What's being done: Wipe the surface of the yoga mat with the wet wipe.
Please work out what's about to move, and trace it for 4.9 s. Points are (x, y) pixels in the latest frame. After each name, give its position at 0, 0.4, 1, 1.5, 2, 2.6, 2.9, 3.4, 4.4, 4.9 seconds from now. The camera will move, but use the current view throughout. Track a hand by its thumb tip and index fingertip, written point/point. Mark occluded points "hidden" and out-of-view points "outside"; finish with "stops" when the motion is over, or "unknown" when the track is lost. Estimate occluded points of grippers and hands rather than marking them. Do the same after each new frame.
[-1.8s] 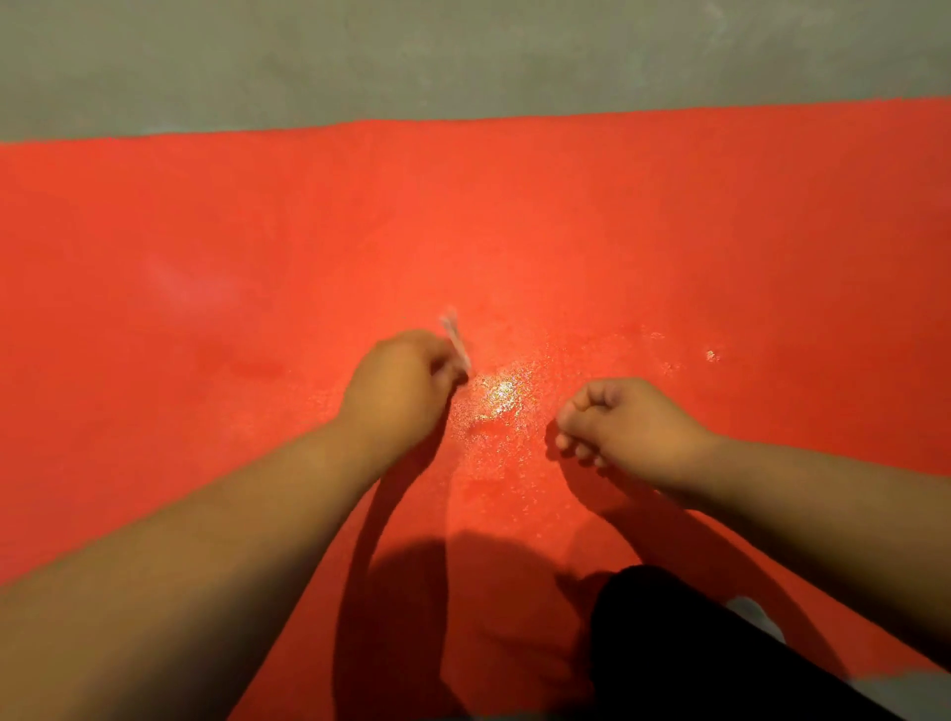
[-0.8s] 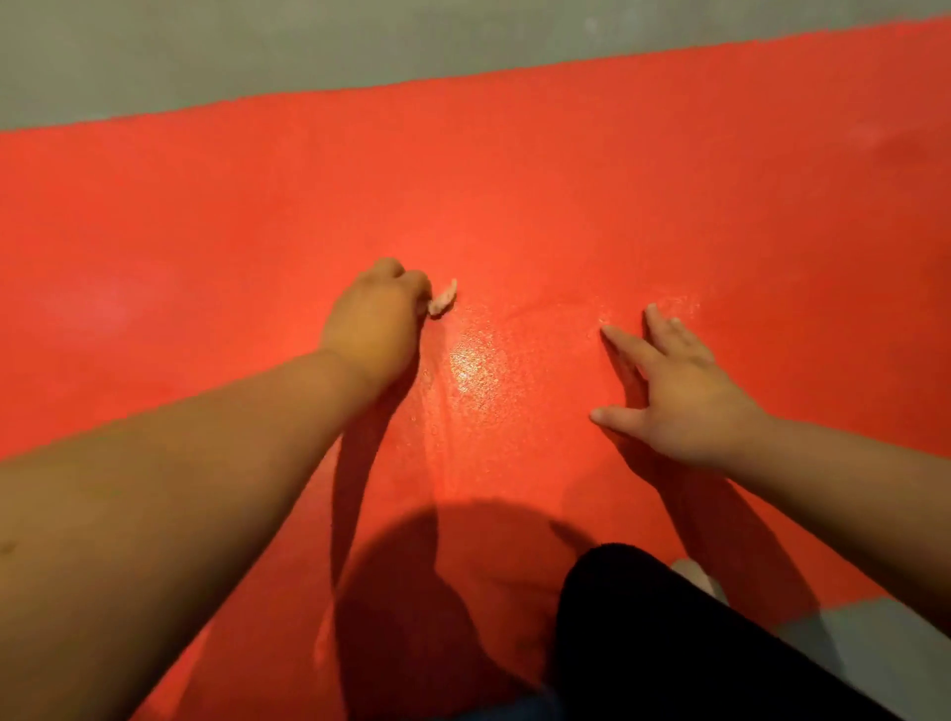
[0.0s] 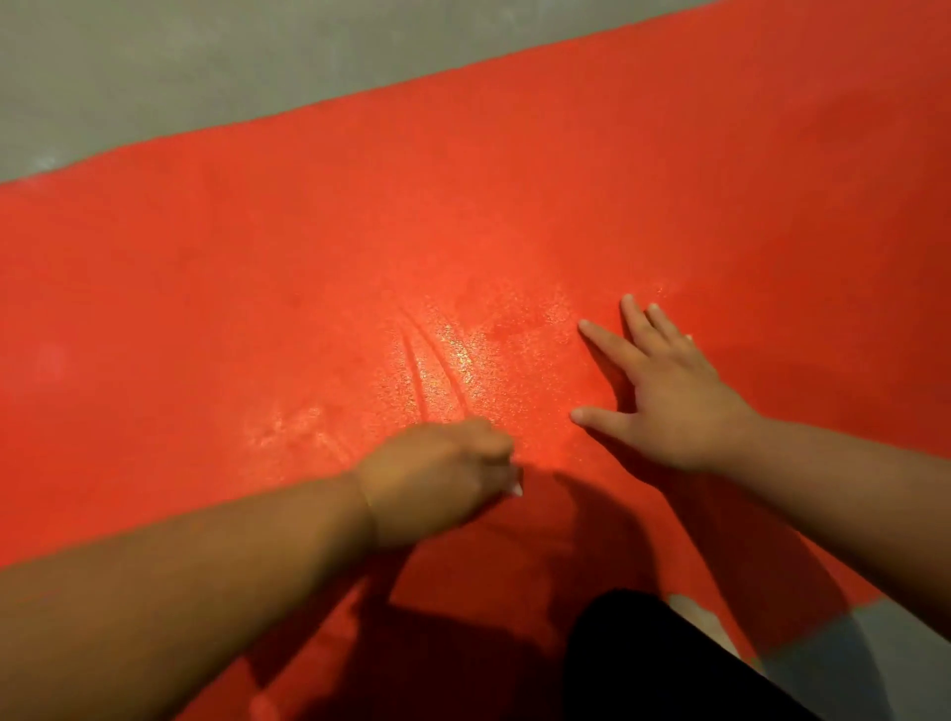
small white wet wipe: (516, 488) (535, 407) (581, 406) (673, 332) (670, 300) (533, 286) (525, 261) (494, 256) (382, 332) (369, 300)
left hand: (507, 495)/(496, 496) (533, 424)/(523, 427) (556, 387)/(584, 342) (430, 403)/(404, 283) (424, 407)/(404, 285) (362, 328)/(336, 228) (335, 344)/(326, 219) (312, 355)/(313, 223) (311, 352)/(313, 220) (309, 347)/(317, 223)
right hand: (571, 412)/(582, 314) (584, 414)/(586, 324) (608, 391)/(597, 334) (669, 323)/(662, 316) (676, 299)/(667, 293) (544, 289)/(536, 285) (532, 264)/(523, 266) (506, 261)/(489, 256) (407, 334)/(401, 339) (378, 292)/(383, 294)

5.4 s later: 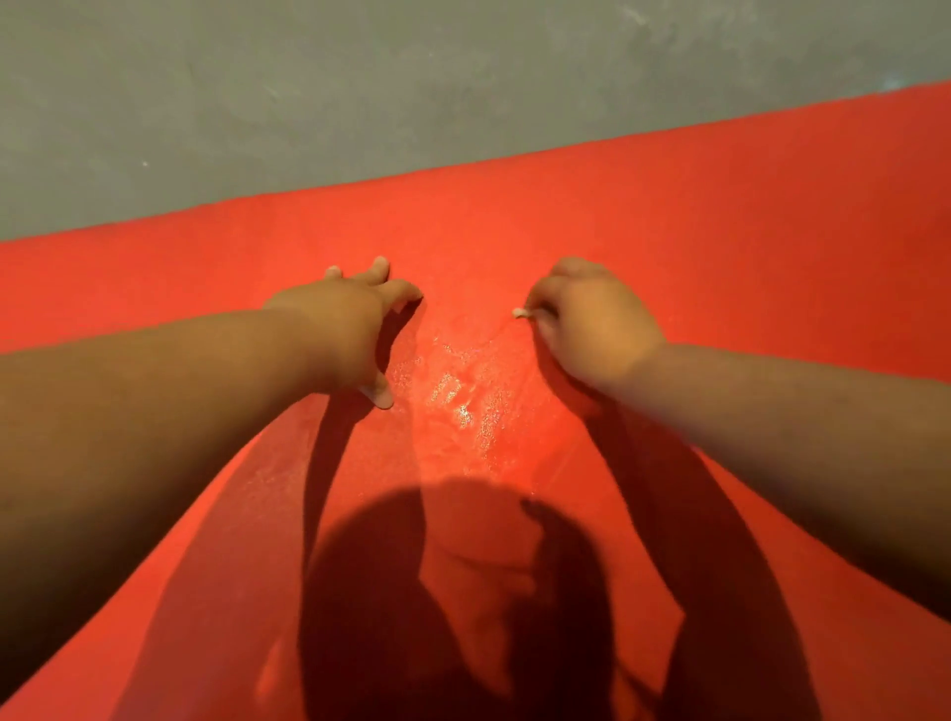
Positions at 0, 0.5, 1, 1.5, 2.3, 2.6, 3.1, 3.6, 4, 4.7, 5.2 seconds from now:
small white wet wipe: (523, 314) (556, 267) (579, 217) (551, 208) (503, 159) (353, 203) (365, 322) (431, 358) (430, 475) (563, 311) (608, 374)
left hand: (386, 411)/(414, 280) (357, 379)/(360, 233) (365, 375)/(366, 233) (344, 378)/(349, 215) (328, 357)/(337, 206) (328, 355)/(338, 205) (335, 355)/(332, 206) (336, 355)/(336, 235) (372, 374)/(369, 290) (429, 462)/(436, 387) (466, 586)/(455, 452)
right hand: (541, 304)/(532, 303) (565, 250)/(570, 254) (585, 211)/(596, 221) (565, 204)/(569, 212) (507, 160)/(515, 167) (372, 201)/(364, 201) (385, 314)/(372, 321) (450, 355)/(433, 359) (448, 473)/(420, 482) (577, 310)/(561, 305) (625, 379)/(609, 373)

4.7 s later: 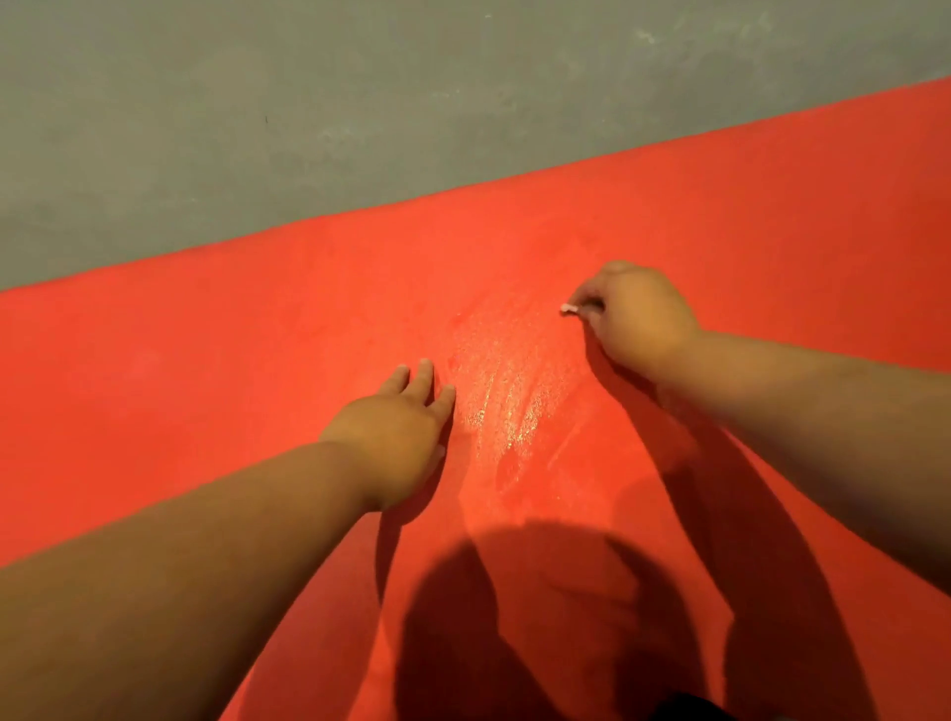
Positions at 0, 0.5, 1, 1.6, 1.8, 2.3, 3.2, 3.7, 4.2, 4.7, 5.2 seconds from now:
small white wet wipe: (571, 309) (611, 365) (665, 396) (611, 531) (517, 696) outside outside outside outside outside outside
left hand: (445, 438)/(453, 375) (475, 547)/(469, 432) (462, 552)/(470, 435) (468, 716)/(480, 566) outside/(471, 603) outside/(470, 615) (548, 712)/(532, 611) (625, 678)/(601, 580) (647, 694)/(609, 582) (740, 687)/(759, 572) (745, 720)/(780, 578)
right hand: (582, 307)/(570, 304) (626, 369)/(613, 365) (699, 405)/(678, 398) (640, 546)/(614, 527) (537, 681)/(518, 676) outside outside/(679, 712) outside outside outside/(893, 716) outside/(859, 701)

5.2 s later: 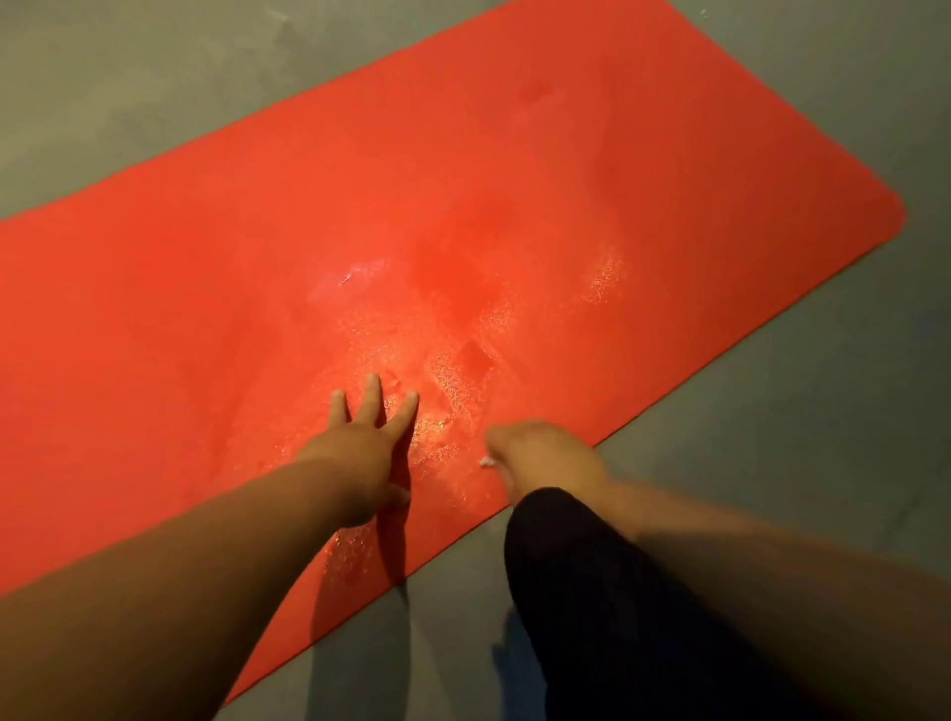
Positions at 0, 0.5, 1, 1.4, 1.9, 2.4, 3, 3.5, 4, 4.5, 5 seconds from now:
small white wet wipe: (487, 462) (480, 409) (516, 330) (530, 311) (520, 295) (508, 263) (519, 241) (490, 232) (461, 250) (448, 321) hidden
left hand: (409, 494)/(416, 385) (385, 437)/(376, 338) (355, 429)/(362, 336) (348, 428)/(359, 335) (351, 373)/(360, 299) (353, 367)/(326, 271) (356, 366)/(327, 271) (356, 366)/(327, 271) (353, 365)/(328, 273) (318, 369)/(317, 308) (402, 462)/(409, 404)
right hand: (495, 458)/(492, 451) (489, 409)/(487, 407) (523, 328)/(533, 332) (528, 306)/(543, 313) (518, 292)/(525, 301) (506, 266)/(510, 272) (517, 236)/(532, 242) (487, 229)/(500, 235) (464, 247)/(470, 250) (443, 322)/(453, 325) (453, 407)/(431, 401)

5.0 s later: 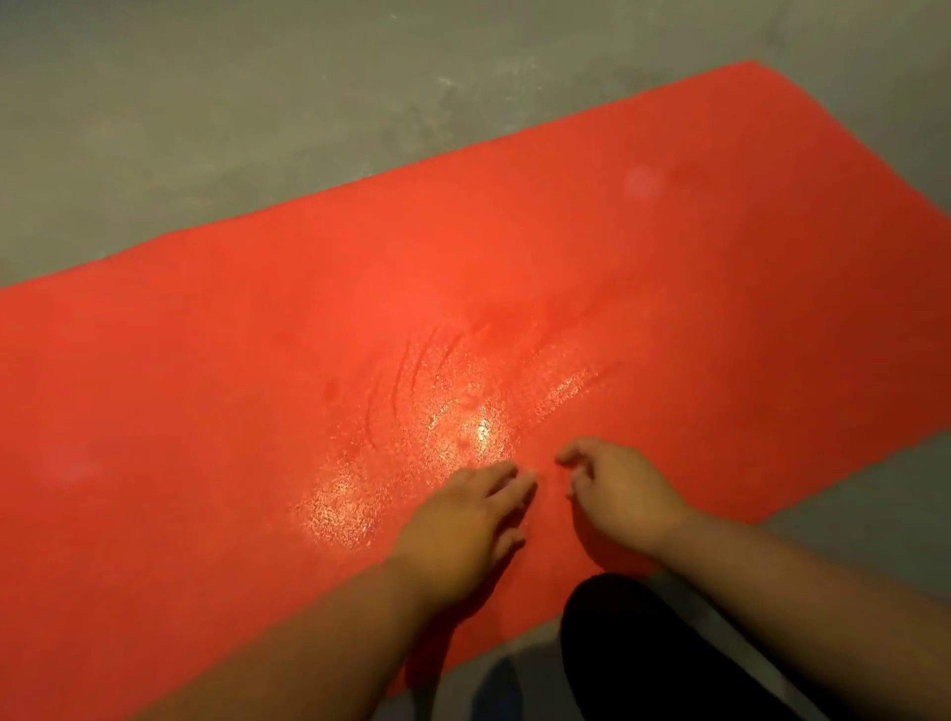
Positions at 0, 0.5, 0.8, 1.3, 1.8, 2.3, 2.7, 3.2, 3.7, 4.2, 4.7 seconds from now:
small white wet wipe: hidden hidden hidden hidden hidden hidden hidden hidden hidden (268, 501) (294, 499)
left hand: (528, 520)/(539, 461) (450, 389)/(445, 392) (517, 457)/(520, 464) (519, 437)/(503, 446) (479, 463)/(469, 463) (460, 484)/(451, 484) (328, 376)/(328, 387) (320, 461)/(310, 450) (256, 492)/(256, 479) (256, 502)/(252, 511) (281, 502)/(279, 507)
right hand: (577, 471)/(552, 460) (613, 445)/(595, 405) (598, 382)/(610, 323) (566, 358)/(566, 311) (551, 385)/(556, 354) (502, 408)/(497, 329) (450, 424)/(435, 329) (417, 449)/(402, 338) (348, 516)/(373, 391) (374, 535)/(423, 405) (374, 535)/(421, 402)

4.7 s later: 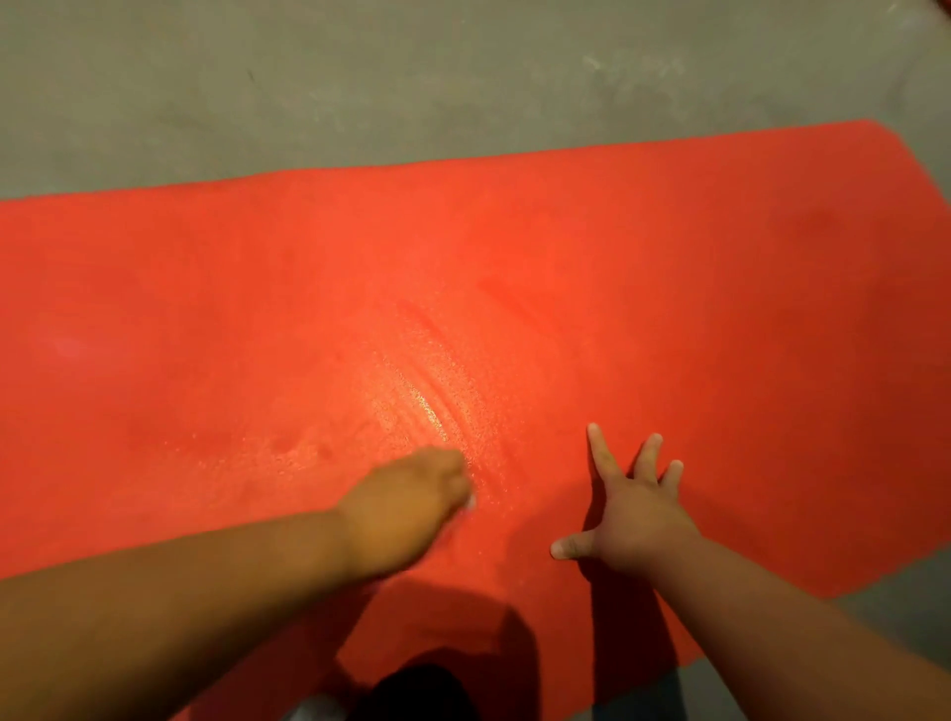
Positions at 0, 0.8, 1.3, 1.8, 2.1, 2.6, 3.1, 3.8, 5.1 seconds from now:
small white wet wipe: (470, 501) (461, 377) (520, 409) (581, 442) (582, 316) (615, 289) (650, 310) (772, 396) (842, 377)
left hand: (455, 502)/(454, 507) (438, 384)/(451, 380) (488, 446)/(493, 444) (560, 450)/(561, 449) (591, 308)/(576, 309) (617, 282)/(605, 286) (654, 302)/(640, 307) (776, 389)/(759, 391) (691, 438)/(696, 340)
right hand: (546, 547)/(597, 415) (597, 542)/(657, 428) (618, 536)/(648, 417) (665, 482)/(646, 363) (758, 510)/(744, 391) (768, 426)/(795, 325) (796, 425)/(809, 329) (855, 444)/(836, 350) (847, 369)/(837, 363)

